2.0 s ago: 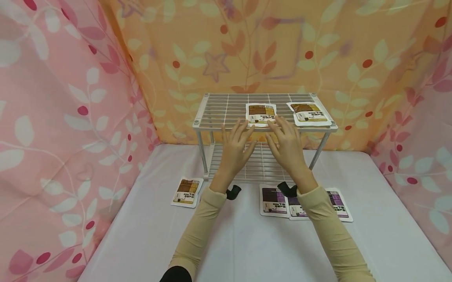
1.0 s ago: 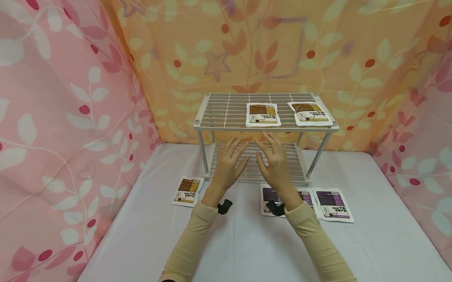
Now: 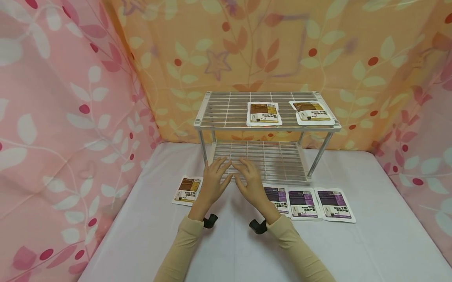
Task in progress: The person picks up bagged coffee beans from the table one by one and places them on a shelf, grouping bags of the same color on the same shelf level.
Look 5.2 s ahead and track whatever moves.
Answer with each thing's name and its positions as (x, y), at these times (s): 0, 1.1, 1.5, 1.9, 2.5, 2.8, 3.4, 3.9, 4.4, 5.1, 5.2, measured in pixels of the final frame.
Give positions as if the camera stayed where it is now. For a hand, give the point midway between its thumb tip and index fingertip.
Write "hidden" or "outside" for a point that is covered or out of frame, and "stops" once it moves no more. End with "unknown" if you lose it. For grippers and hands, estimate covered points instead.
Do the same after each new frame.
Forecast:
brown and yellow coffee bag: (189, 190) (189, 190) (189, 190) (192, 189) (192, 189) (192, 189) (196, 190) (200, 190) (203, 189) (208, 186) (209, 186)
left hand: (231, 169) (210, 180) (201, 184) (192, 187) (183, 187) (182, 188) (185, 191) (191, 193) (194, 193) (200, 192) (201, 192)
right hand: (232, 170) (215, 185) (210, 187) (206, 191) (199, 194) (197, 194) (199, 197) (205, 198) (207, 197) (214, 196) (214, 195)

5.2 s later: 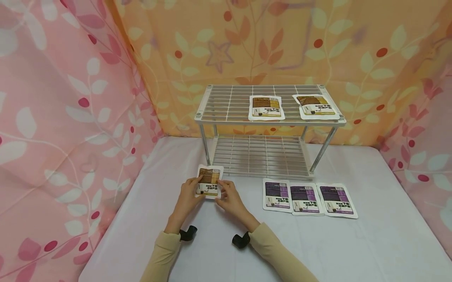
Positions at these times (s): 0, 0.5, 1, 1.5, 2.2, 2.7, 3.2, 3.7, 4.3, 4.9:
brown and yellow coffee bag: (209, 182) (214, 177) (216, 171) (218, 165) (220, 157) (220, 148) (219, 139) (219, 132) (218, 123) (219, 116)
left hand: (202, 187) (206, 184) (209, 179) (210, 175) (212, 168) (212, 159) (211, 151) (211, 146) (210, 140) (211, 133)
right hand: (215, 190) (220, 187) (223, 180) (225, 175) (227, 169) (228, 161) (228, 154) (227, 148) (225, 141) (227, 132)

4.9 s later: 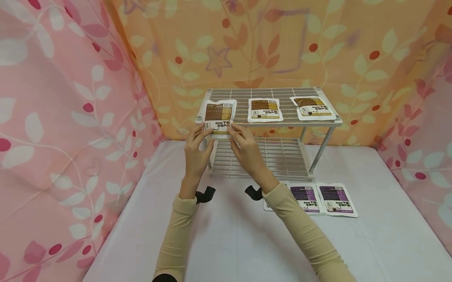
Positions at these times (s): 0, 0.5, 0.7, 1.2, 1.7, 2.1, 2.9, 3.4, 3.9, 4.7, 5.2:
brown and yellow coffee bag: (219, 118) (221, 114) (221, 113) stops
left hand: (212, 135) (214, 130) (216, 128) (220, 124) (223, 124) (224, 125) (225, 129) (228, 135) (232, 142) (239, 150) (244, 156)
right hand: (227, 133) (229, 128) (230, 126) (229, 125) (228, 128) (228, 128) (229, 132) (231, 137) (234, 143) (244, 152) (254, 159)

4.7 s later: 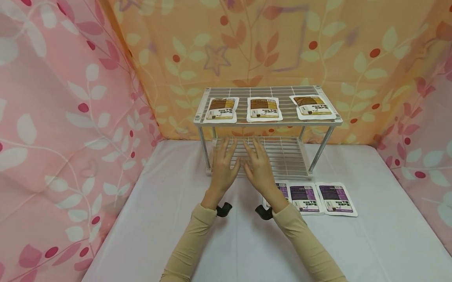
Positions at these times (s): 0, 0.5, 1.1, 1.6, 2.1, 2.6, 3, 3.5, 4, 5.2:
left hand: (238, 150) (244, 156) (252, 165) (258, 169) (259, 172) (260, 174) (263, 178) (265, 184) (267, 192) (268, 193)
right hand: (243, 152) (253, 159) (261, 166) (268, 171) (275, 173) (278, 175) (283, 177) (286, 181) (289, 187) (282, 193)

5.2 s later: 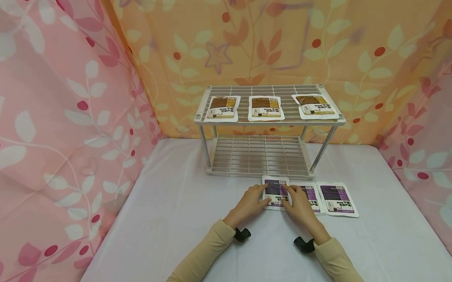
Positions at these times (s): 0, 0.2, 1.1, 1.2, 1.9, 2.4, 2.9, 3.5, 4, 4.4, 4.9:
purple coffee bag: (275, 192) (276, 191) (271, 186) (270, 186) (263, 181) (258, 179) (253, 177) (247, 172) (242, 170) (239, 168) (235, 165)
left hand: (269, 193) (268, 192) (262, 193) (261, 193) (255, 190) (250, 187) (245, 185) (239, 181) (234, 179) (231, 177) (226, 174)
right hand: (283, 193) (282, 193) (278, 192) (277, 192) (270, 189) (265, 188) (259, 186) (253, 183) (249, 180) (245, 178) (240, 175)

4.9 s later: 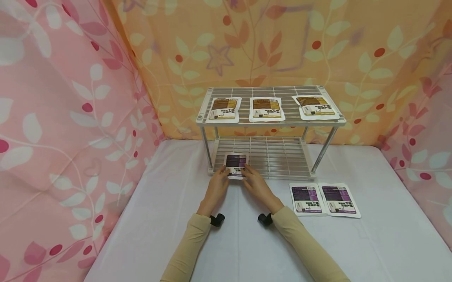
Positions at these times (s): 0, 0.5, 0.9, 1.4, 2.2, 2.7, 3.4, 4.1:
purple coffee bag: (236, 166) (233, 164) (231, 163) stops
left hand: (228, 175) (225, 173) (224, 171) (223, 170) (223, 169) (229, 170) (242, 173) (250, 177)
right hand: (241, 175) (237, 174) (235, 172) (233, 171) (232, 170) (234, 170) (244, 173) (253, 176)

